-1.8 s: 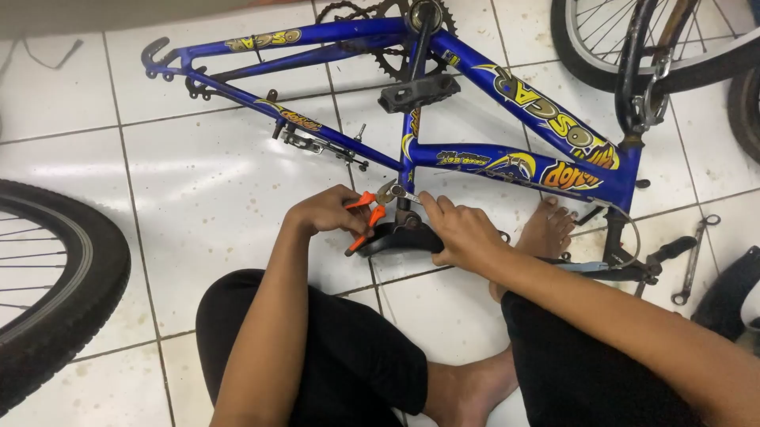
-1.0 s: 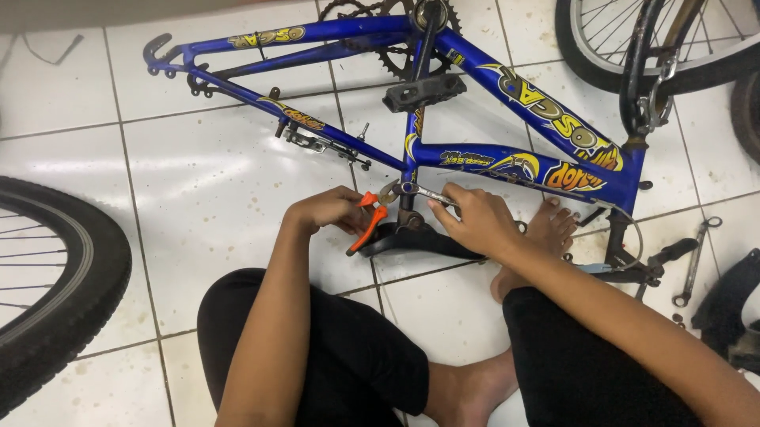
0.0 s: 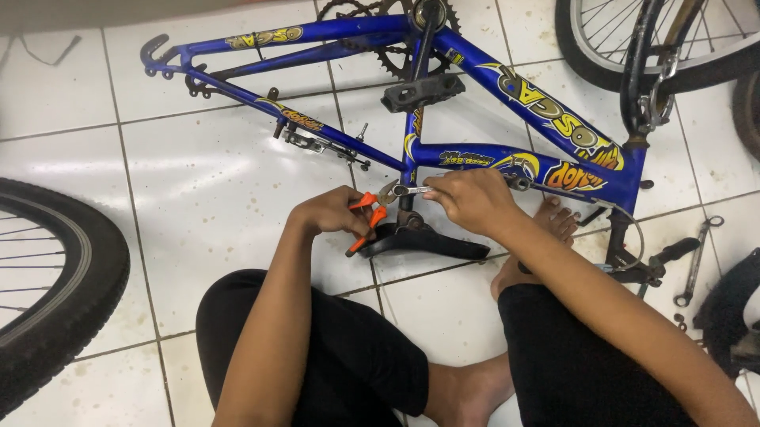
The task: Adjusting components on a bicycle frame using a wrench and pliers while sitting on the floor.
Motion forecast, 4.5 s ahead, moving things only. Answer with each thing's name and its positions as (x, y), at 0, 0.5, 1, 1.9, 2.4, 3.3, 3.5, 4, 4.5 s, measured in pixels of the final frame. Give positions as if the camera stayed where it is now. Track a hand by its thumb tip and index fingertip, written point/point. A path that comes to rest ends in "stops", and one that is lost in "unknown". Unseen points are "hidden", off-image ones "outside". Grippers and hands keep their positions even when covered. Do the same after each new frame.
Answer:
silver ring wrench: (461, 186) (460, 183) (460, 186) (456, 208) (470, 191) (461, 187) (462, 183) stops
right hand: (427, 192)/(428, 188) (421, 207)/(423, 172) (432, 258)/(430, 176) (414, 239)/(429, 194) (437, 176)/(445, 194) (419, 186)/(435, 184) (420, 185)/(437, 183) (418, 188)/(439, 181) (425, 266)/(424, 165)

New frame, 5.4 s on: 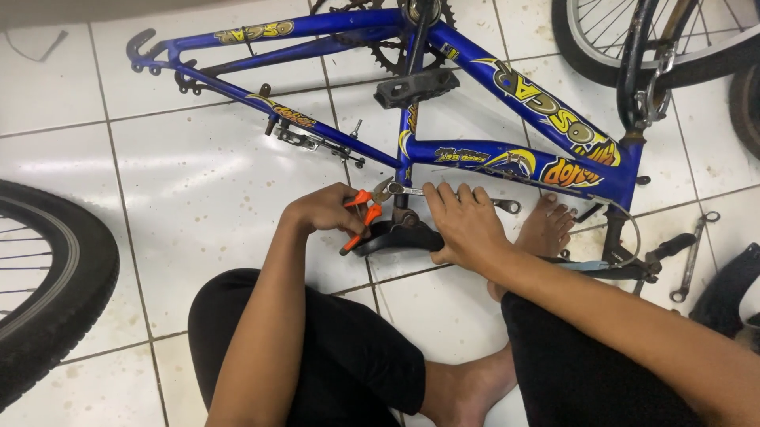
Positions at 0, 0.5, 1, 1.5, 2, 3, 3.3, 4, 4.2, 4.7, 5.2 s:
silver ring wrench: (454, 198) (452, 208) (453, 205) (465, 194) (458, 185) (456, 174) (454, 176) (456, 188) (456, 193) (451, 204) (451, 204)
right hand: (440, 251)/(429, 186) (441, 249)/(431, 193) (424, 199)/(425, 194) (424, 183)/(434, 197) (415, 182)/(431, 190) (416, 202)/(439, 180) (436, 274)/(422, 168) (442, 256)/(428, 180) (441, 255)/(429, 182) (440, 253)/(429, 189) (409, 222)/(423, 193)

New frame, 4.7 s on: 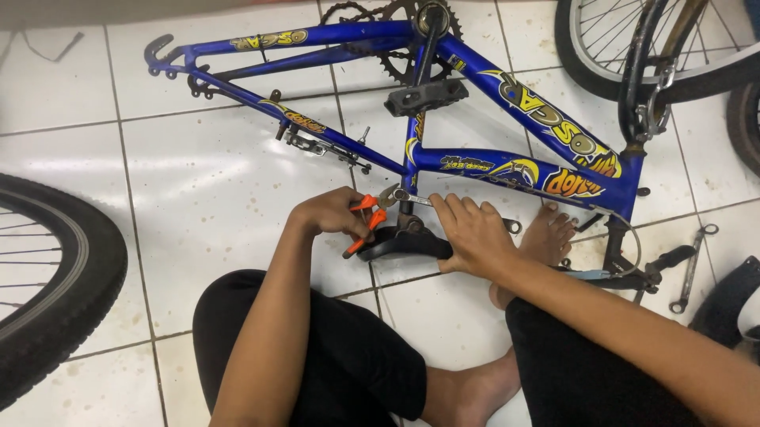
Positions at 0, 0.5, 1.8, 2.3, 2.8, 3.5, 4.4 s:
silver ring wrench: (456, 210) (456, 210) (458, 175) (459, 178) (461, 179) (458, 181) (455, 202)
right hand: (444, 258)/(435, 194) (414, 227)/(429, 199) (416, 182)/(428, 183) (425, 186)/(441, 187) (423, 185)/(446, 184) (432, 192)/(453, 190) (429, 203)/(450, 208)

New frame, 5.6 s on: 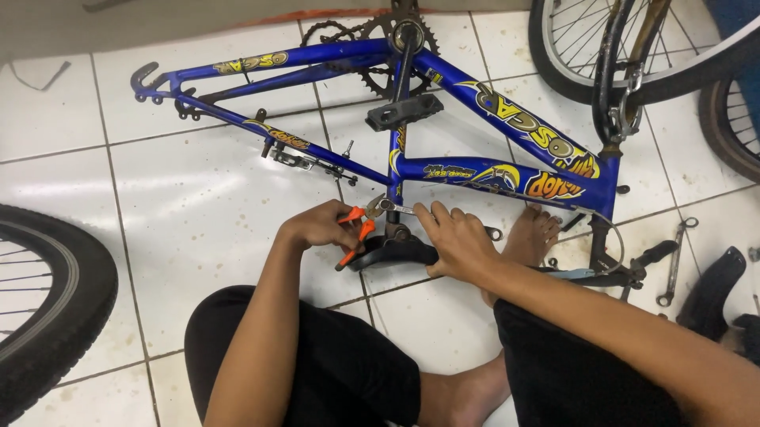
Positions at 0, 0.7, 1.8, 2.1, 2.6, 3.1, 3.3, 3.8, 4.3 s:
silver ring wrench: (441, 219) (438, 224) (445, 202) (442, 188) (444, 195) (444, 194) (444, 194) (441, 193) (440, 208)
right hand: (434, 264)/(419, 205) (434, 263)/(418, 209) (409, 195)/(428, 212) (404, 193)/(426, 200) (404, 200)/(427, 204) (405, 199)/(423, 195) (417, 271)/(418, 189) (437, 270)/(426, 185) (432, 265)/(424, 198)

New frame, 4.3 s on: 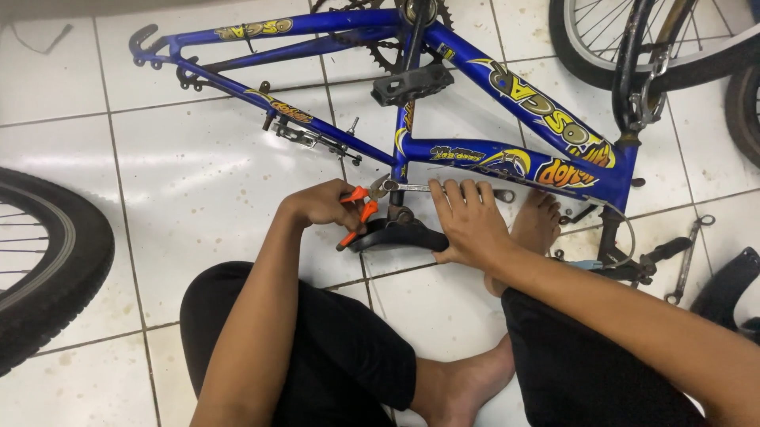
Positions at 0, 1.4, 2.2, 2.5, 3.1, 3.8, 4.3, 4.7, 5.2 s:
silver ring wrench: (448, 191) (445, 201) (450, 175) (447, 166) (448, 169) (446, 170) (446, 182) (446, 187) (447, 189)
right hand: (437, 250)/(432, 179) (412, 198)/(426, 198) (408, 175)/(433, 183) (404, 174)/(429, 173) (407, 217)/(431, 169) (434, 257)/(425, 165) (431, 256)/(426, 175) stops

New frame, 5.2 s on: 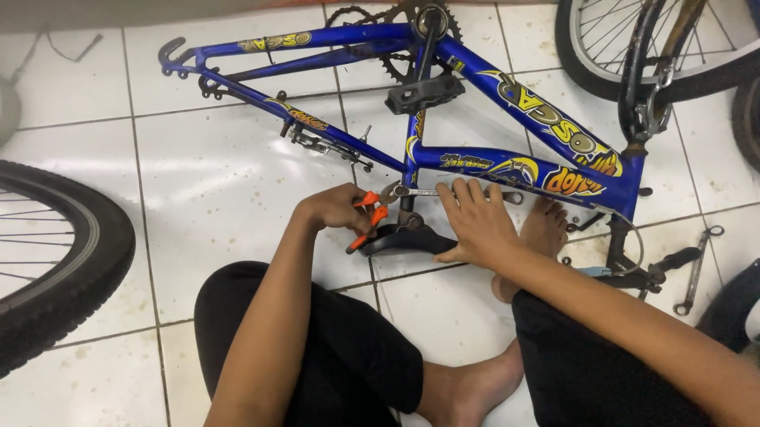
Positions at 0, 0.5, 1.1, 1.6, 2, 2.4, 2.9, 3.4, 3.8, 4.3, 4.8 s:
silver ring wrench: (458, 195) (461, 194) (462, 188) (476, 179) (467, 181) (462, 182) (462, 172) (461, 165) (456, 158) stops
right hand: (437, 258)/(441, 183) (418, 225)/(430, 183) (418, 218)/(431, 183) (440, 176)/(450, 178) (433, 179)/(443, 182) (425, 184)/(440, 181) (421, 179)/(437, 170) (418, 178)/(433, 164) (414, 176)/(437, 169) (441, 266)/(420, 164) (434, 247)/(426, 165)

